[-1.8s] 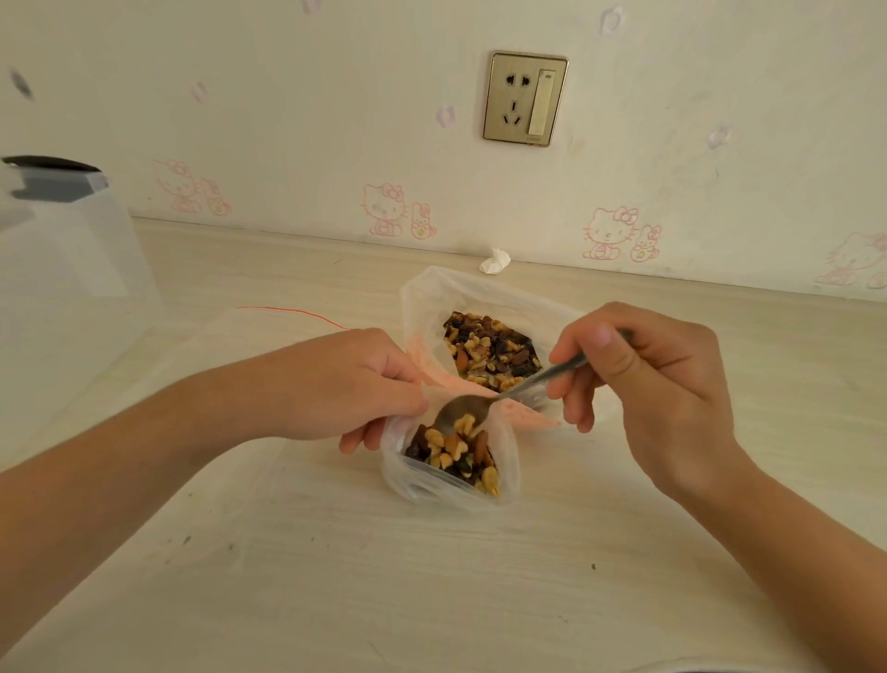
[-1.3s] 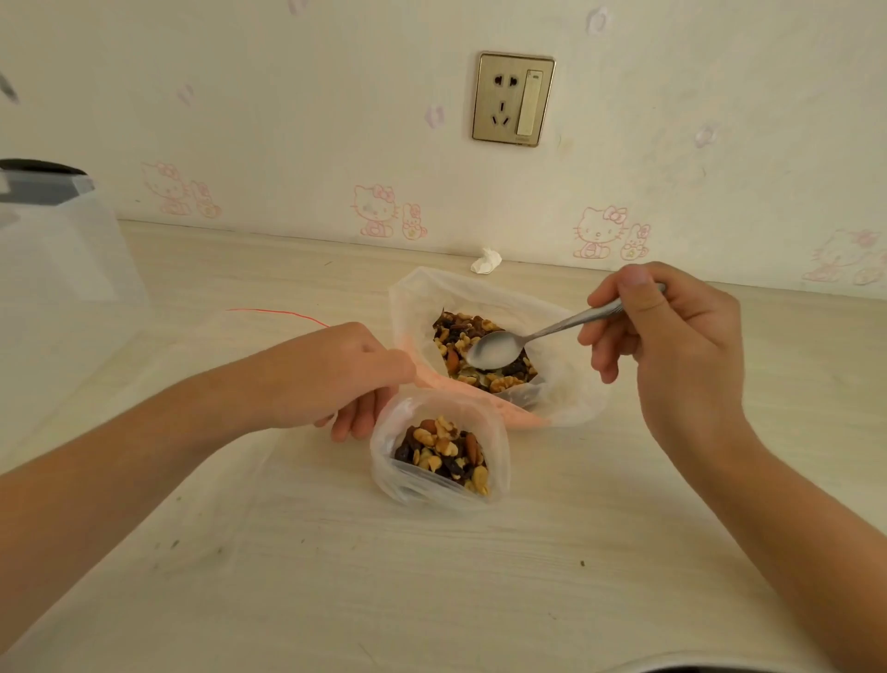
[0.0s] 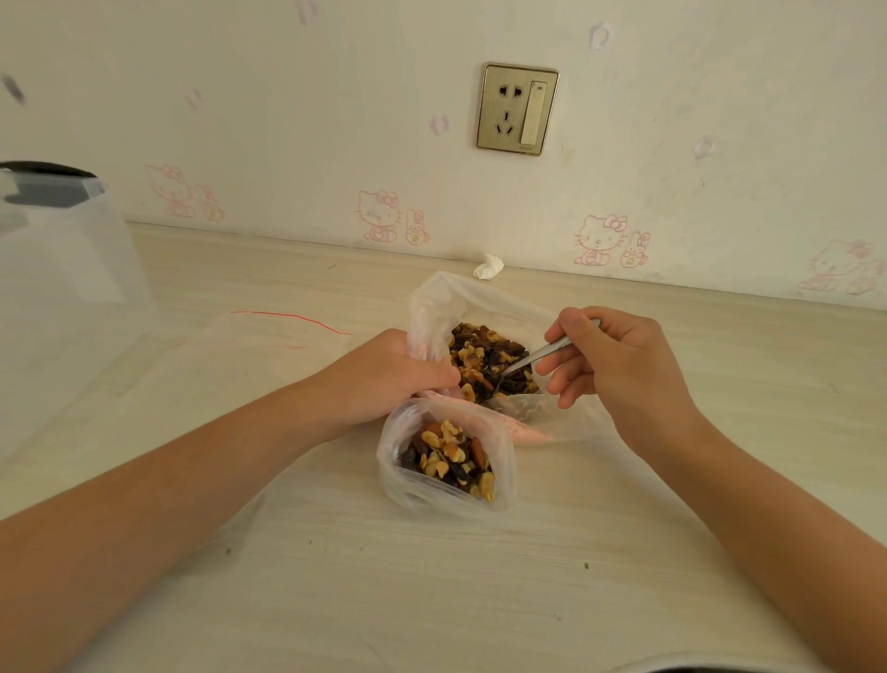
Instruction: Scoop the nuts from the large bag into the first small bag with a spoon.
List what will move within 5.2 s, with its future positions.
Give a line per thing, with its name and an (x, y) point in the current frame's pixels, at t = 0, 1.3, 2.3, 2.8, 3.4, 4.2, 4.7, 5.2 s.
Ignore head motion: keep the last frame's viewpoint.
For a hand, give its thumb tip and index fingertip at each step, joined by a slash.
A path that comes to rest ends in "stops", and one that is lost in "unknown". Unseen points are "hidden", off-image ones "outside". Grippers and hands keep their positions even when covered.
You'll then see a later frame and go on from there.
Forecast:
metal spoon: (534, 357) (534, 368) (547, 329) (518, 342) (538, 334) (539, 339) (538, 344) (527, 363)
left hand: (454, 372)/(455, 395) (440, 414)/(404, 443) (455, 333)/(413, 381) (427, 349)/(405, 371) (439, 336)/(439, 369) (448, 345)/(451, 369) (445, 340)/(415, 374) (432, 401)/(402, 429)
right hand: (566, 310)/(549, 341) (578, 309)/(562, 340) (589, 292)/(583, 309) (575, 302)/(552, 319) (585, 305)/(558, 323) (586, 319)/(568, 331) (587, 315)/(572, 330) (578, 312)/(559, 334)

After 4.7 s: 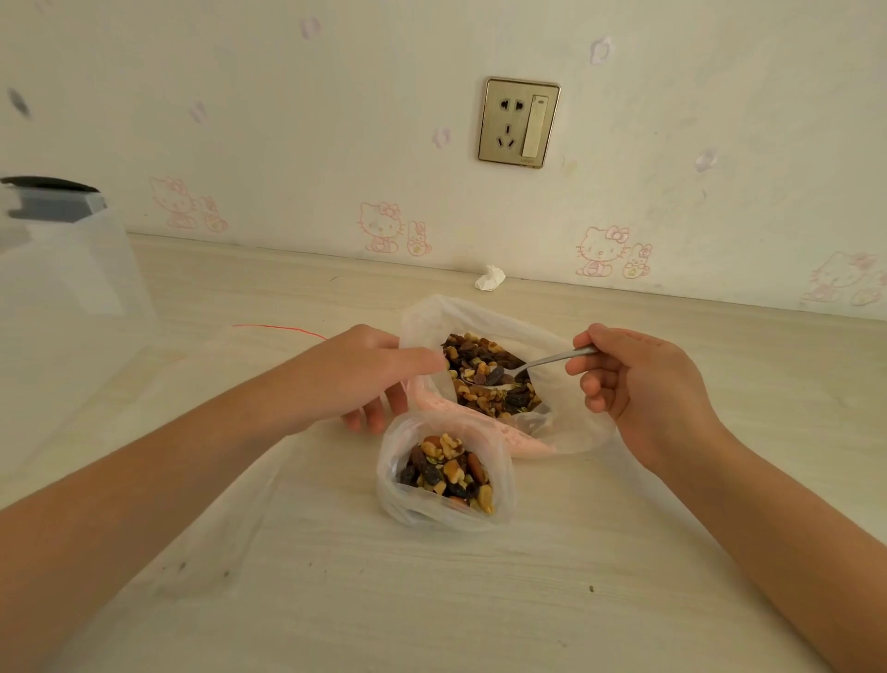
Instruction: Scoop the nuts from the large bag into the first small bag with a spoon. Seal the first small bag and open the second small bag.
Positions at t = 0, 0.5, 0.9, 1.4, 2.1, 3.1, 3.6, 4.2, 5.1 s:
metal spoon: (541, 361) (529, 380) (520, 394) (545, 343) (512, 375) (519, 372) stops
small clear zip bag: (446, 469) (446, 469) (440, 470) (437, 466) (436, 469) (441, 449) (448, 455) (629, 463) (764, 448)
left hand: (447, 356)/(417, 390) (433, 418)/(403, 447) (415, 410)/(383, 443) (409, 419)/(381, 452) (414, 422)/(390, 457) (390, 417)/(365, 461) (402, 421)/(400, 448) (569, 438)/(545, 465) (431, 409)/(410, 442)
right hand: (590, 329)/(574, 345) (580, 328)/(562, 351) (592, 340)/(565, 353) (596, 316)/(581, 327) (544, 382)/(555, 390) (508, 443)/(526, 480) (520, 452)/(515, 471) (718, 447)/(734, 464) (653, 506)/(661, 547)

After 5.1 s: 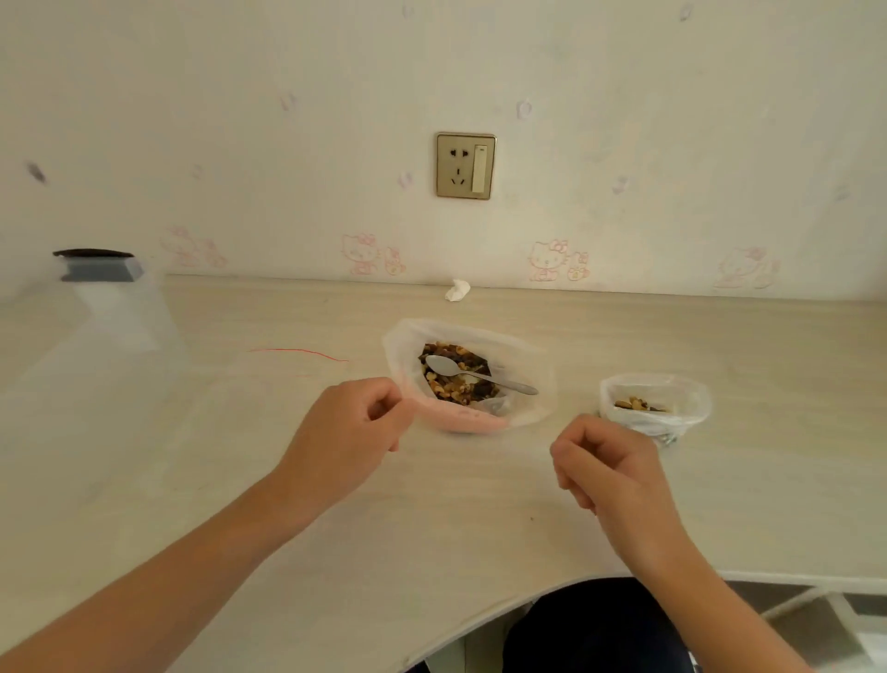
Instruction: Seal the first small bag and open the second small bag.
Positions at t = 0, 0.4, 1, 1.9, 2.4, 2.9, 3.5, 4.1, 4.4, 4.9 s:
small clear zip bag with red line: (263, 413) (263, 413) (255, 431) (489, 492) (462, 489) (440, 507) (435, 505) (462, 441) (460, 434) (446, 458)
left hand: (412, 405)/(399, 429) (278, 393)/(290, 366) (285, 364)/(281, 363) (472, 454)/(476, 487) (445, 448)/(458, 456) (467, 439)/(451, 454) (421, 427)/(458, 431) (413, 400)/(415, 411) (416, 404)/(427, 424) (395, 407)/(375, 426)
right hand: (554, 454)/(562, 479) (460, 440)/(470, 462) (462, 440)/(470, 461) (468, 435)/(469, 479) (460, 434)/(443, 481) (434, 467)/(437, 490) (439, 447)/(454, 444) (516, 420)/(526, 419) (498, 421)/(503, 434) (520, 442)/(510, 469)

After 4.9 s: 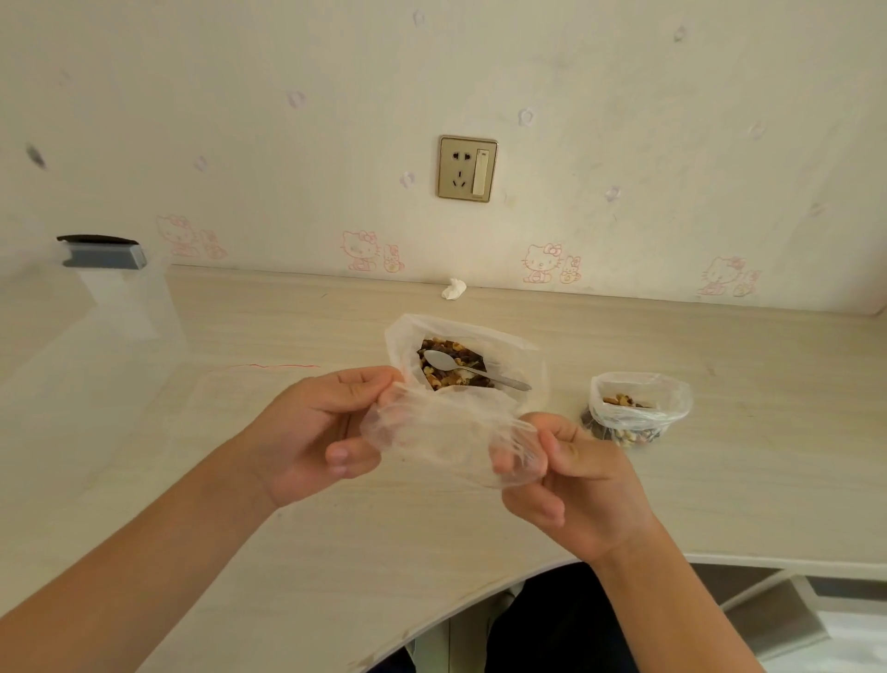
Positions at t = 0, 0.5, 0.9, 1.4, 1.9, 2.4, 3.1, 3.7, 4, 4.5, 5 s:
small clear zip bag with red line: (455, 434) (458, 411) (471, 416) (451, 408) (483, 404) (449, 411) (454, 441) (456, 411) (460, 446) (469, 479) (467, 500)
left hand: (403, 392)/(383, 410) (404, 368)/(402, 403) (455, 422)/(423, 397) (390, 363)/(376, 357) (442, 421)/(462, 429) (394, 392)/(370, 426) (398, 402)/(386, 435) (405, 407)/(397, 415) (436, 428)/(439, 453) (463, 469)/(490, 460) (452, 494)/(430, 491)
right hand: (519, 426)/(510, 450) (475, 439)/(516, 428) (526, 417)/(542, 405) (504, 427)/(519, 417) (523, 400)/(539, 416) (495, 423)/(487, 429) (518, 460)/(486, 443) (525, 458)/(514, 431) (488, 442)/(461, 440) (487, 502)/(456, 475) (502, 488)/(459, 487)

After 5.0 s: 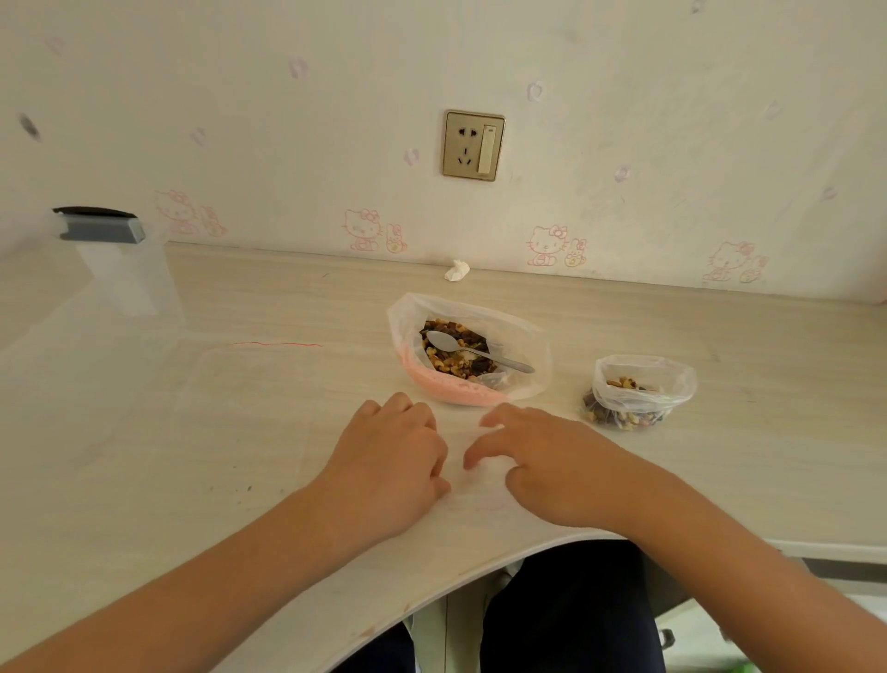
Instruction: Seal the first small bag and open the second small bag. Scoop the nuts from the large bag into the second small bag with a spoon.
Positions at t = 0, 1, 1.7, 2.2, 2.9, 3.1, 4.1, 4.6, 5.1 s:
metal spoon: (477, 352) (477, 352) (477, 352) (486, 347) (469, 307) (465, 297) (485, 324) (480, 327) (478, 327)
large pink-trimmed bag of nuts: (467, 350) (467, 350) (467, 350) (464, 350) (451, 348) (445, 343) (436, 330) stops
left hand: (454, 473)/(432, 470) (440, 481)/(427, 472) (399, 364)/(389, 376) (410, 345)/(405, 365) (404, 338)/(391, 340) (383, 348)/(395, 343) (396, 307)/(394, 314) (416, 318)/(419, 314) (398, 309)/(395, 311)
right hand: (505, 468)/(461, 466) (483, 492)/(474, 469) (545, 392)/(536, 376) (503, 362)/(516, 374) (487, 302)/(469, 318) (483, 292)/(467, 309) (515, 288)/(501, 310) (499, 310)/(489, 319) (507, 306)/(492, 316)

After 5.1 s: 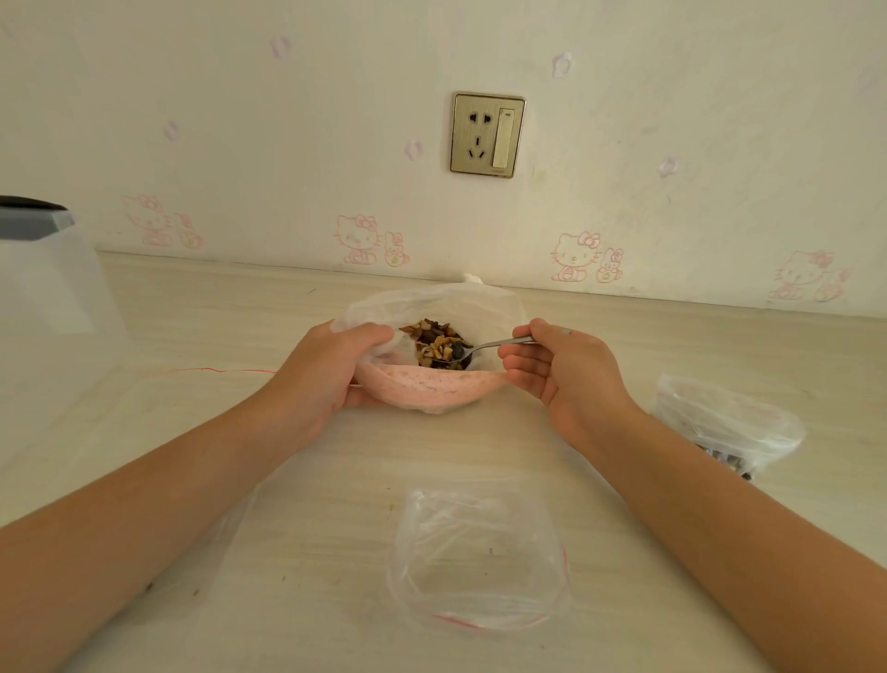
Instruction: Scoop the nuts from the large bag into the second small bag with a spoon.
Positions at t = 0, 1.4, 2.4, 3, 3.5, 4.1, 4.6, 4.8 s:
metal spoon: (496, 344) (489, 384) (506, 344) (492, 355) (494, 356) (491, 349) (486, 362) (487, 379)
large pink-trimmed bag of nuts: (434, 350) (431, 351) (437, 362) (429, 365) (427, 359) (412, 359) stops
small clear zip bag with red line: (480, 555) (442, 467) (453, 475) (453, 475) (453, 475) (453, 475) (449, 465) (442, 463)
left hand: (390, 326)/(388, 330) (395, 421)/(361, 455) (373, 371)/(377, 348) (392, 357)/(403, 368) (391, 350)/(399, 357) (360, 349)/(326, 374) (401, 429)/(352, 480) (392, 424)/(354, 477)
right hand: (532, 324)/(513, 336) (522, 316)/(503, 355) (533, 298)/(516, 332) (515, 321)/(499, 347) (528, 327)/(512, 344) (535, 322)/(518, 339) (525, 315)/(514, 338) (515, 311)/(501, 355)

